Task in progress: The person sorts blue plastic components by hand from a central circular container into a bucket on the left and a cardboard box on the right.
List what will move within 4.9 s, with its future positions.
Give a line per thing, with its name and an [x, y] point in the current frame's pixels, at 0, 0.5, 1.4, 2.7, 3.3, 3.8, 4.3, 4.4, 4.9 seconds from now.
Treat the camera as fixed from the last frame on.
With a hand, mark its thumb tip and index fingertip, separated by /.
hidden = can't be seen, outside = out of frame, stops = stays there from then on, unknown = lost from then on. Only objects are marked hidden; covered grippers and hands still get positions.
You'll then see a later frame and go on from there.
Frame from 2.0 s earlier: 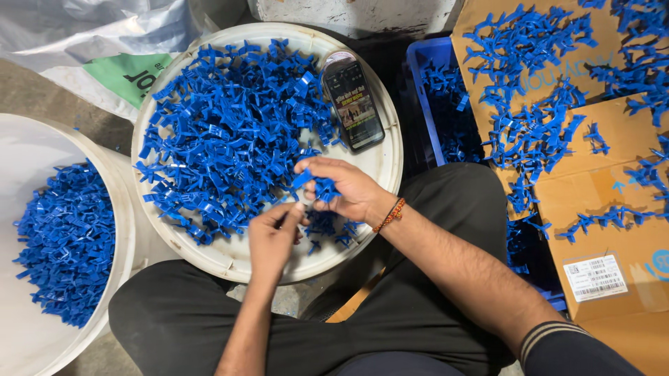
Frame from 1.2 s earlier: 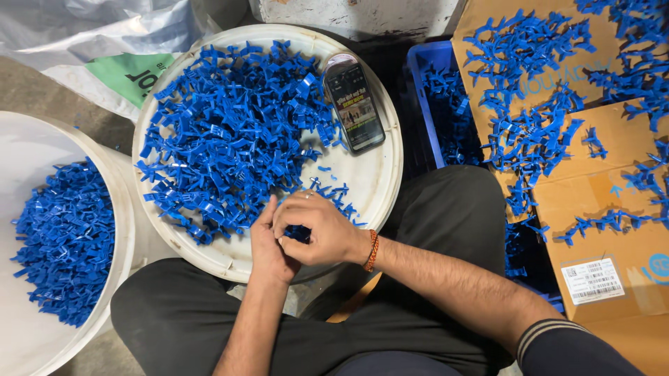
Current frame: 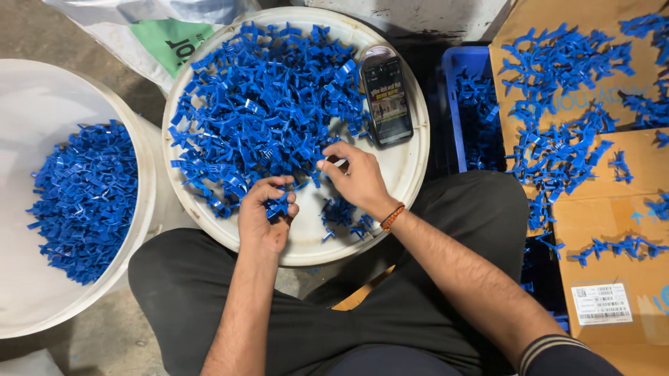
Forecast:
handful of blue plastic clips: [276, 206] [269, 206] [291, 205] [303, 234] [297, 210] [298, 211] [291, 203] [289, 202] [284, 202]
blue plastic component: hidden [304, 159] [313, 177] [340, 218] hidden hidden hidden hidden hidden
left hand: [278, 193]/[279, 180] [270, 176]/[266, 177] [292, 171]/[295, 184] [327, 219]/[323, 223] [299, 184]/[303, 189] [295, 181]/[306, 188] [286, 178]/[299, 181] [281, 176]/[292, 181] [280, 172]/[288, 180]
right hand: [321, 164]/[327, 155] [296, 155]/[305, 149] [325, 186]/[321, 182] [349, 235]/[355, 231] [324, 187]/[314, 161] [303, 209]/[301, 199] [288, 134]/[301, 130] [282, 128]/[297, 126] [339, 161]/[340, 162]

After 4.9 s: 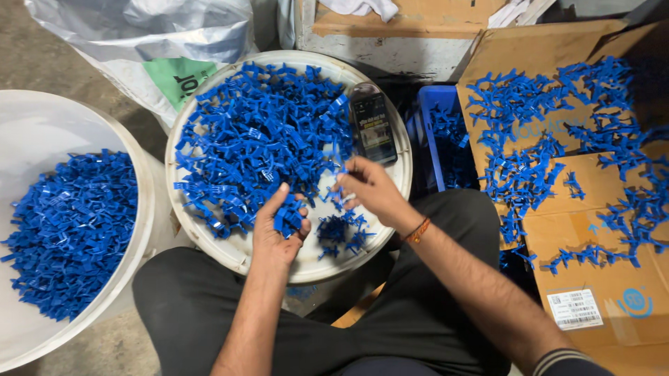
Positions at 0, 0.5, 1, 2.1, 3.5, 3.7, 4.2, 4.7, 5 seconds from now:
handful of blue plastic clips: [287, 215] [287, 217] [301, 222] [307, 225] hidden hidden hidden hidden hidden
blue plastic component: [337, 167] [316, 193] [324, 214] hidden hidden hidden hidden hidden hidden
left hand: [285, 187]/[291, 196] [295, 193]/[296, 186] [312, 199]/[309, 201] [310, 201]/[313, 200] [217, 164]/[197, 154] [282, 163]/[278, 126] [275, 161]/[277, 146] [304, 192]/[291, 182] [298, 192]/[293, 186]
right hand: [339, 177]/[339, 179] [331, 200]/[328, 198] [331, 223]/[341, 223] [336, 202]/[325, 181] [330, 193]/[331, 186] [333, 198]/[332, 190] [334, 195]/[333, 188] [329, 201]/[322, 162] [322, 202]/[314, 201]

